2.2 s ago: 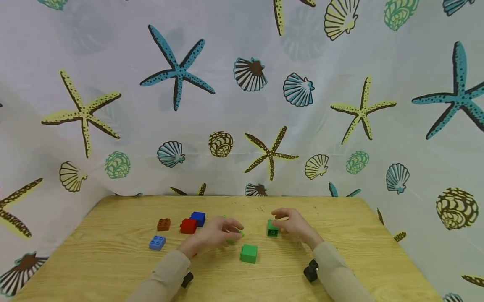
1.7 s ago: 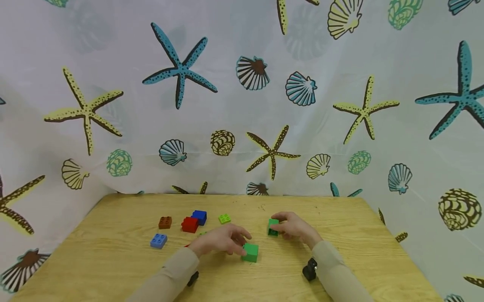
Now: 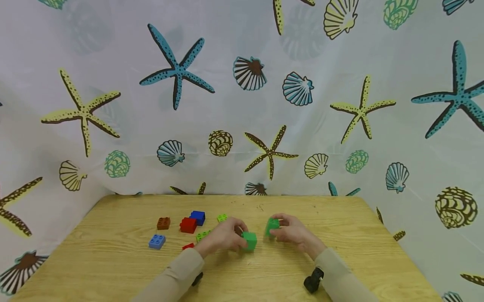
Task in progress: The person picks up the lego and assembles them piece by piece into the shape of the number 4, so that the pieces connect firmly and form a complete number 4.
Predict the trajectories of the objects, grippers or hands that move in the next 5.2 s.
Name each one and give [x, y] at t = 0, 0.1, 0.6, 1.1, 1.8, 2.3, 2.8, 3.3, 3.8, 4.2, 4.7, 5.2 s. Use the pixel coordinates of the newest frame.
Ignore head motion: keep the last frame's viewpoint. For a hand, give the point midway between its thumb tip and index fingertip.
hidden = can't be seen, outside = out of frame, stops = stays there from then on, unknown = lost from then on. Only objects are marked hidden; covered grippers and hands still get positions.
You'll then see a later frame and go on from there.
green square brick: [249, 242] [249, 242] [251, 244] [257, 241] [261, 243] stops
green square brick: [272, 226] [273, 225] [272, 221] [268, 223] [264, 227] [263, 229] stops
left hand: [235, 231] [236, 231] [241, 237] [245, 235] stops
right hand: [255, 216] [256, 215] [257, 212] [253, 214] [249, 217] [247, 220] [248, 221] [248, 222] stops

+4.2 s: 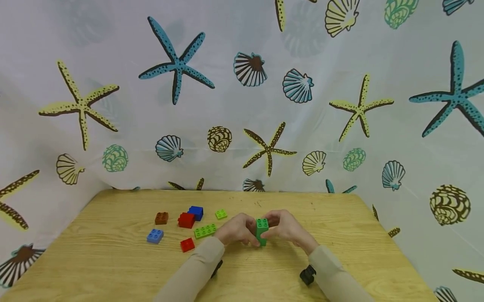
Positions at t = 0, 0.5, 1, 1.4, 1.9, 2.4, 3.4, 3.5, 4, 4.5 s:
left hand: [246, 229] [245, 230] [245, 229] [245, 230] [243, 229] [234, 219] [220, 221] [220, 221] [222, 218] [226, 214]

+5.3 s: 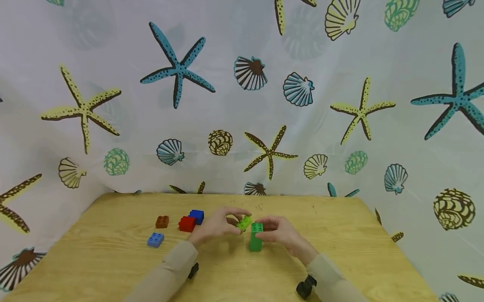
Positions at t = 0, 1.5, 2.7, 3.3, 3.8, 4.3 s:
left hand: [234, 215] [240, 216] [243, 219] [243, 219] [231, 214] [217, 212]

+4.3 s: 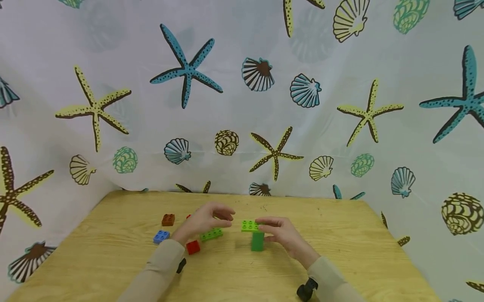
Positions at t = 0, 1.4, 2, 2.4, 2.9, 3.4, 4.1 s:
long lime green plate: [211, 235] [216, 232] [223, 220] [226, 215] [234, 213] [237, 214] [245, 221]
left hand: [223, 211] [210, 226] [215, 213] [220, 205] [227, 204] [232, 206] [239, 212]

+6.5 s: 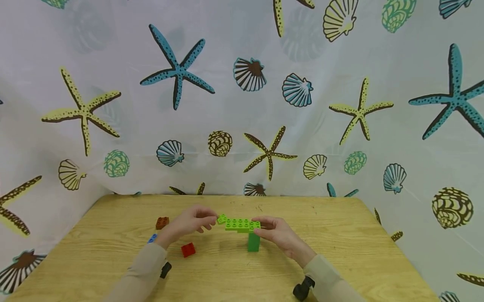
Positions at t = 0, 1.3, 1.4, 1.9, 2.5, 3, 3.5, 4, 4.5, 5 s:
small red plate: [188, 249] [189, 247] [189, 247] [194, 240] [203, 229] [215, 227] [223, 227] [230, 231] stops
left hand: [208, 211] [187, 239] [187, 239] [191, 233] [201, 222] [212, 218] [219, 219] [224, 219] [224, 212] [225, 212]

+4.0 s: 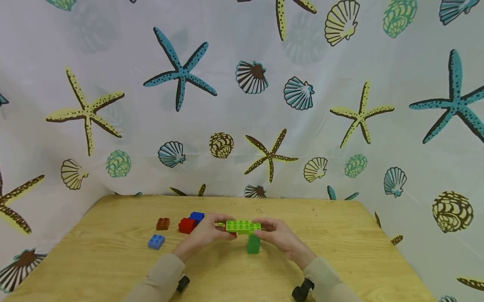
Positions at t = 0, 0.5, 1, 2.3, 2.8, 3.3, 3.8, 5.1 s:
left hand: [225, 220] [225, 214] [226, 214] [212, 209] [212, 213] [210, 223] [211, 224] [215, 206]

